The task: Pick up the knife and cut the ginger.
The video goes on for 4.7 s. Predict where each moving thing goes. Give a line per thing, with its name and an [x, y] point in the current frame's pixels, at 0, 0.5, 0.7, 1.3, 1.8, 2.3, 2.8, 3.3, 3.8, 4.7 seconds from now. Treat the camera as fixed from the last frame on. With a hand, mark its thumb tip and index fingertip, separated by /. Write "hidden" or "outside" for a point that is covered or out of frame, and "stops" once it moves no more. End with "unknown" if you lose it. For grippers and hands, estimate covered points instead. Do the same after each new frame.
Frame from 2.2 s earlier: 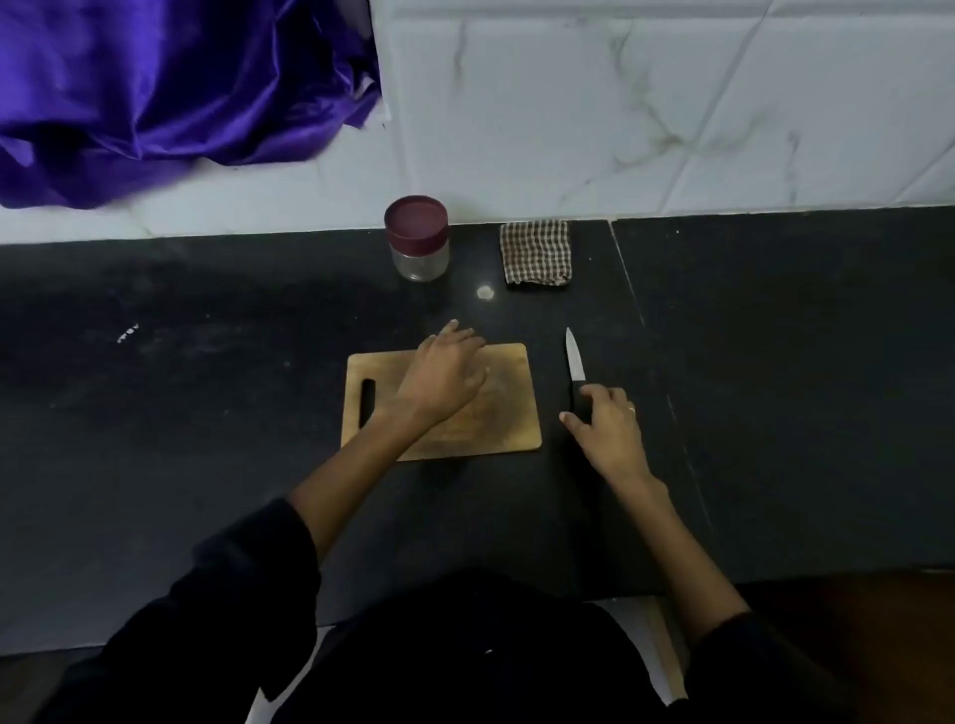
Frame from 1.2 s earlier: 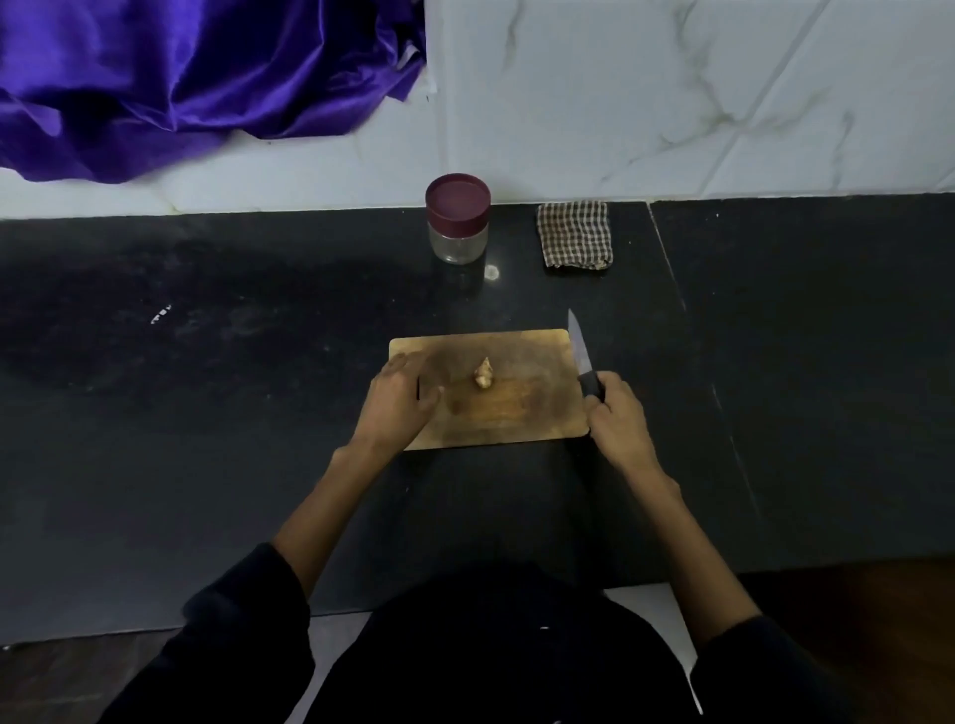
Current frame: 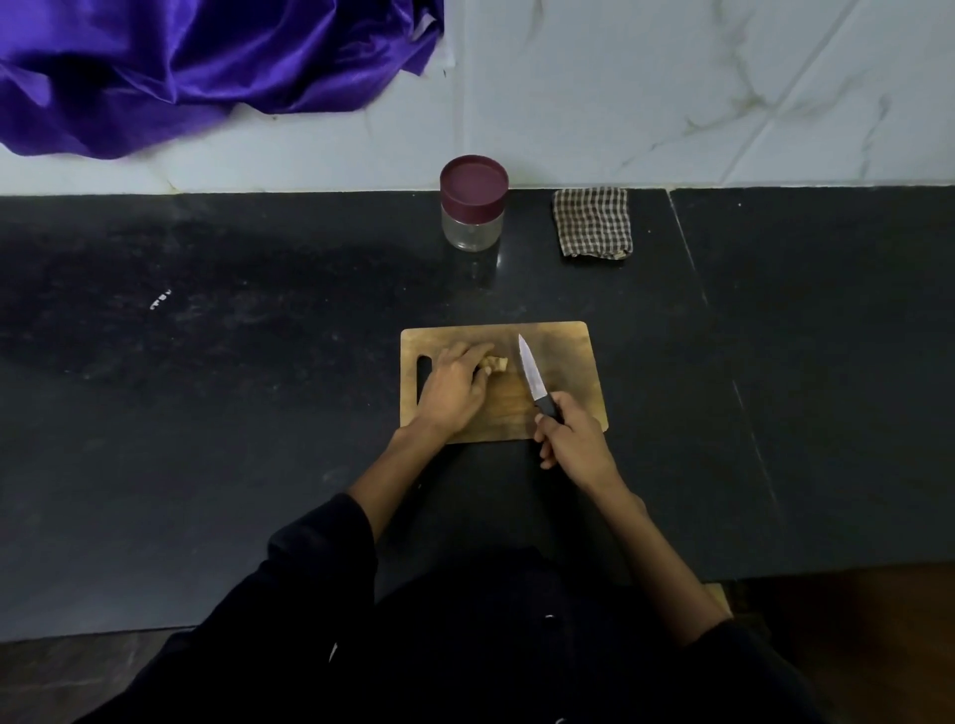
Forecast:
small black-handled knife: [537, 385] [536, 381] [537, 380] [530, 385] [521, 378] [517, 374] [515, 373] [515, 378] [512, 372] [529, 390]
right hand: [541, 412]/[533, 402] [540, 404]/[533, 397] [541, 405]/[534, 397] [530, 407]/[526, 404] [523, 401]/[521, 403] [518, 403]/[520, 407] [514, 398]/[518, 400] [516, 404]/[519, 406] [516, 402]/[519, 396] [532, 415]/[536, 421]

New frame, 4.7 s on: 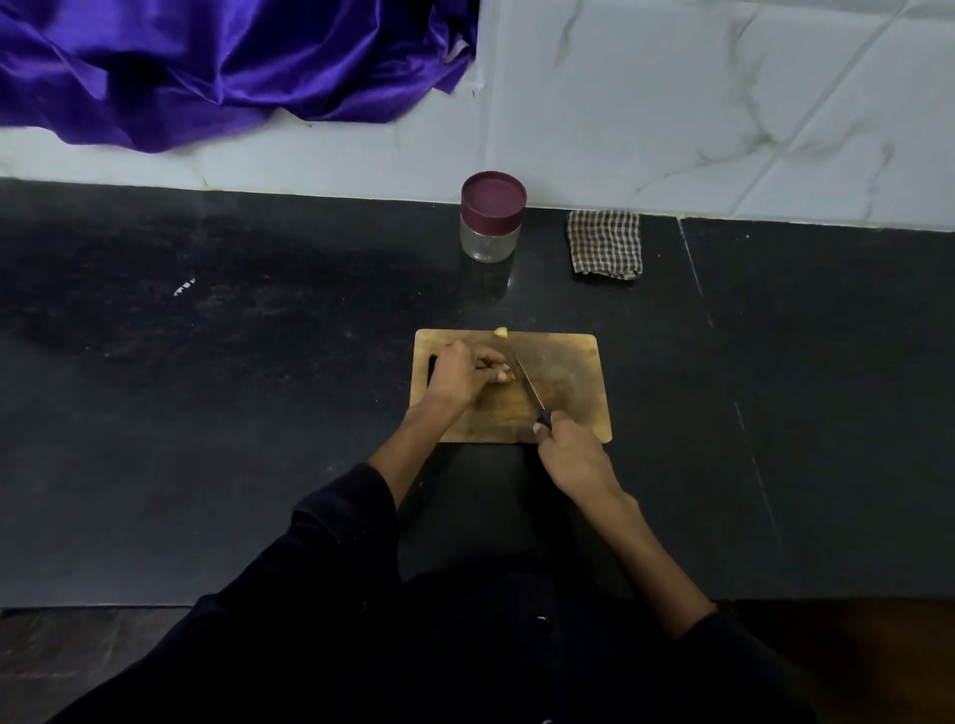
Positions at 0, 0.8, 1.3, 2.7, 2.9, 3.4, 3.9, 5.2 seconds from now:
small black-handled knife: [534, 396] [565, 382] [579, 384] [543, 394] [541, 393] [533, 393] [530, 387] [534, 416]
small cut end piece of ginger: [501, 331] [507, 336] [538, 340] [551, 371] stops
left hand: [501, 377]/[503, 360] [504, 337]/[503, 330] [533, 333]/[532, 334] [511, 388]/[508, 366] stops
right hand: [536, 421]/[539, 428] [561, 407]/[562, 413] [573, 408]/[574, 416] [542, 421]/[542, 426] [540, 421]/[541, 428] [530, 420]/[534, 427] [527, 408]/[530, 413] [534, 438]/[539, 445]

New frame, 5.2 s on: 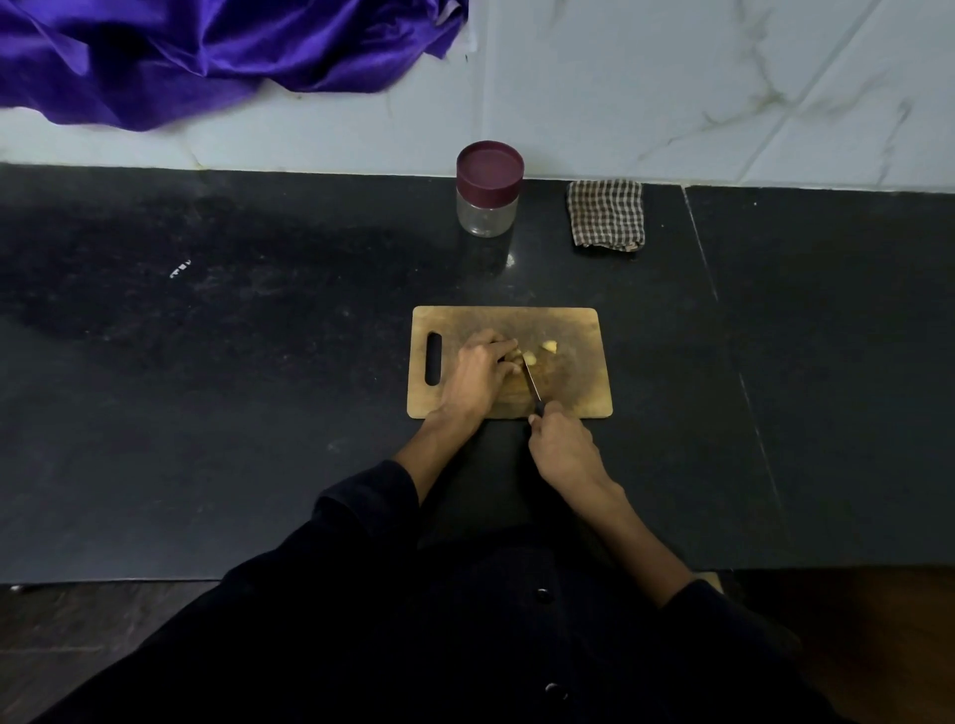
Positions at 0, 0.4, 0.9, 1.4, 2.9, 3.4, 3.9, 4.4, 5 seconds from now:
small black-handled knife: [534, 391] [549, 377] [533, 370] [529, 361] [530, 368] [524, 354] [522, 354] [530, 378] [530, 368]
right hand: [534, 413]/[539, 421] [546, 402]/[549, 410] [529, 394]/[534, 400] [525, 385]/[528, 391] [527, 392]/[532, 399] [523, 378]/[526, 384] [524, 385]/[528, 384] [531, 404]/[536, 412] [529, 394]/[534, 401]

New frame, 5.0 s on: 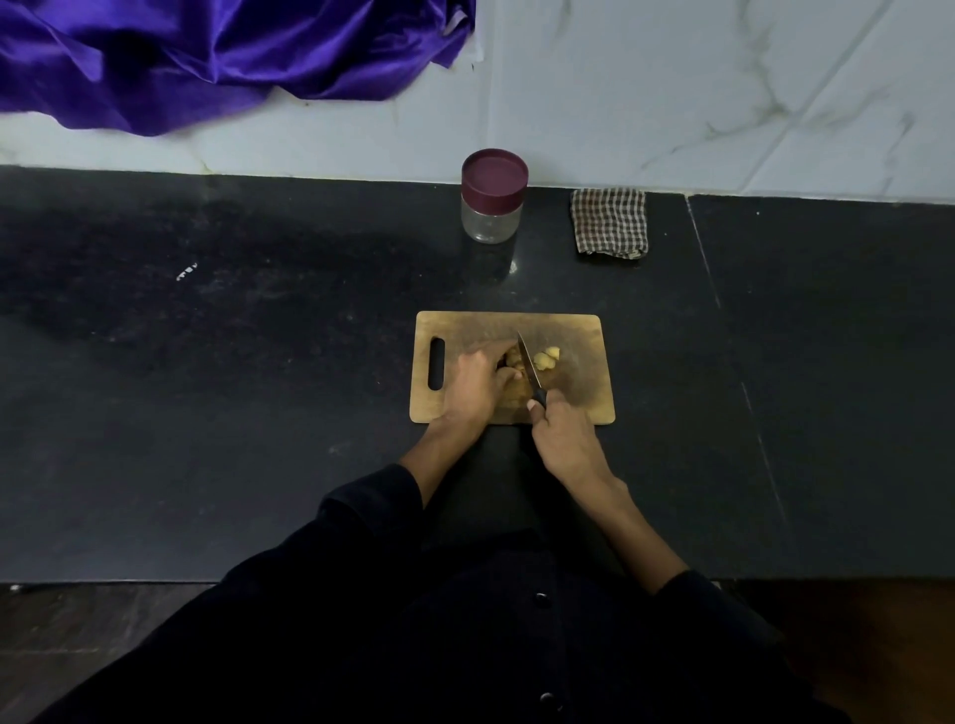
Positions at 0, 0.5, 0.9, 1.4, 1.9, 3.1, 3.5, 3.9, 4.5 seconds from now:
small black-handled knife: [533, 373] [529, 369] [527, 362] [528, 370] [527, 368] [532, 389] [544, 390] [547, 387] [544, 377]
right hand: [531, 399]/[536, 407] [528, 398]/[532, 405] [527, 390]/[530, 395] [528, 400]/[533, 403] [526, 396]/[531, 399] [534, 415]/[540, 420] [542, 416]/[546, 427] [543, 409]/[544, 421] [541, 404]/[545, 414]

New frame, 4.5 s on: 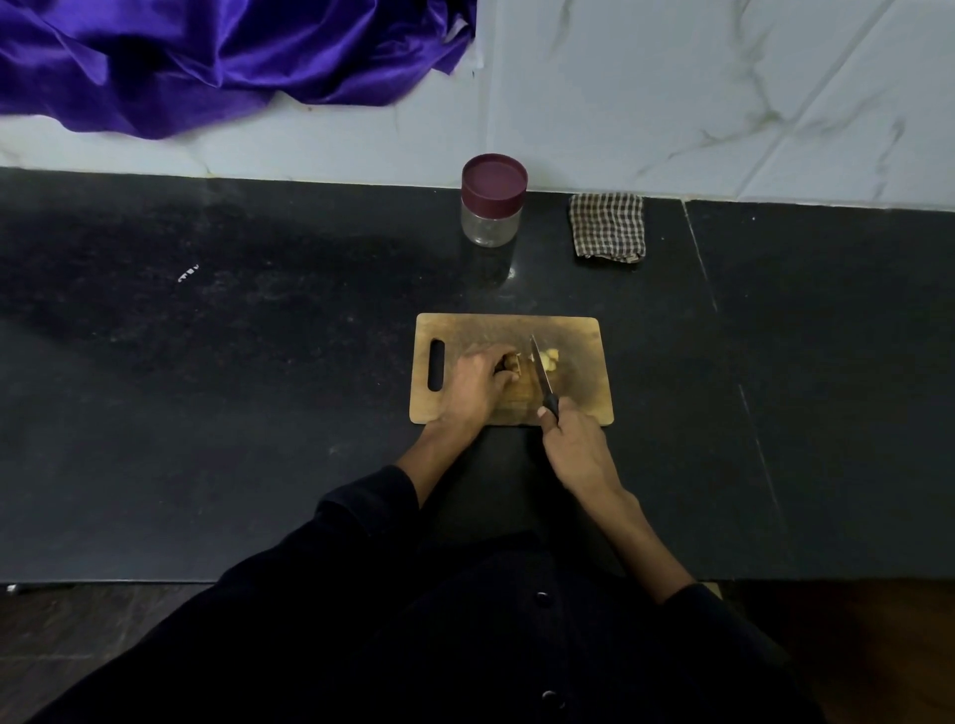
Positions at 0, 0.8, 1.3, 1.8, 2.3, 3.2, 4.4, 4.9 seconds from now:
small black-handled knife: [543, 378] [552, 381] [561, 381] [559, 385] [536, 382] [532, 382] [527, 363] [541, 383]
left hand: [509, 375]/[513, 350] [513, 376]/[516, 359] [532, 368]/[549, 333] [505, 380]/[517, 362] [504, 372]/[513, 363] [501, 364]/[513, 349] [496, 364]/[512, 365] [501, 367]/[512, 371]
right hand: [541, 405]/[544, 415] [551, 409]/[553, 416] [554, 404]/[550, 419] [552, 408]/[548, 421] [534, 406]/[537, 415] [529, 409]/[532, 416] [522, 387]/[526, 392] [542, 406]/[546, 414]

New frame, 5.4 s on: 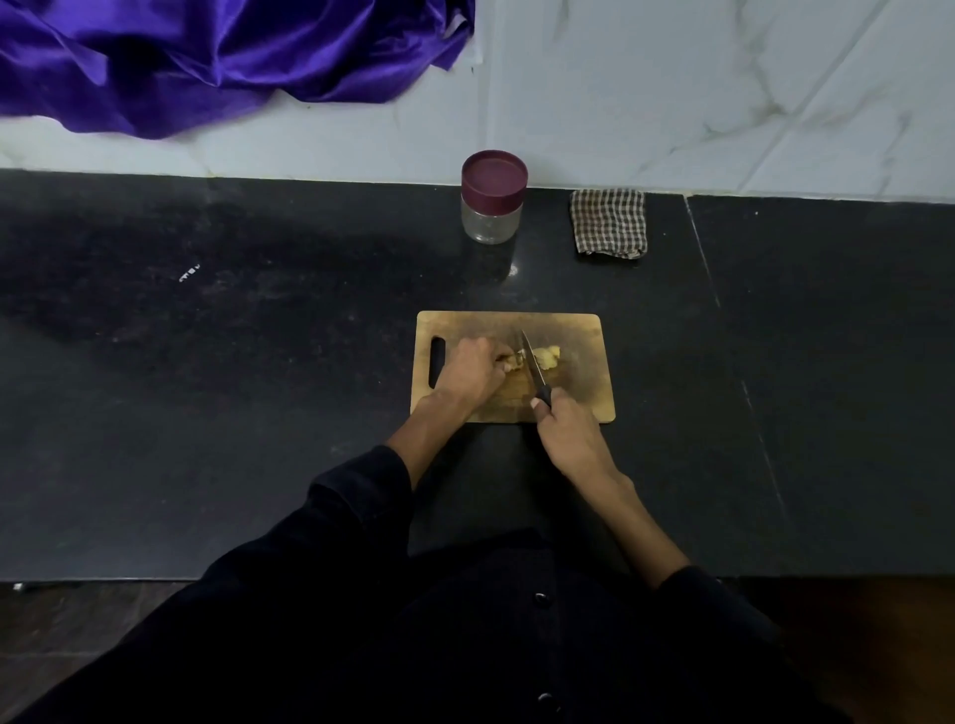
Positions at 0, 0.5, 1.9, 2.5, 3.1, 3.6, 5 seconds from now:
small black-handled knife: [534, 369] [548, 398] [571, 387] [561, 403] [538, 383] [537, 379] [533, 377]
right hand: [536, 396]/[539, 408] [551, 428]/[557, 435] [570, 412]/[568, 417] [562, 427]/[563, 435] [537, 406]/[541, 416] stops

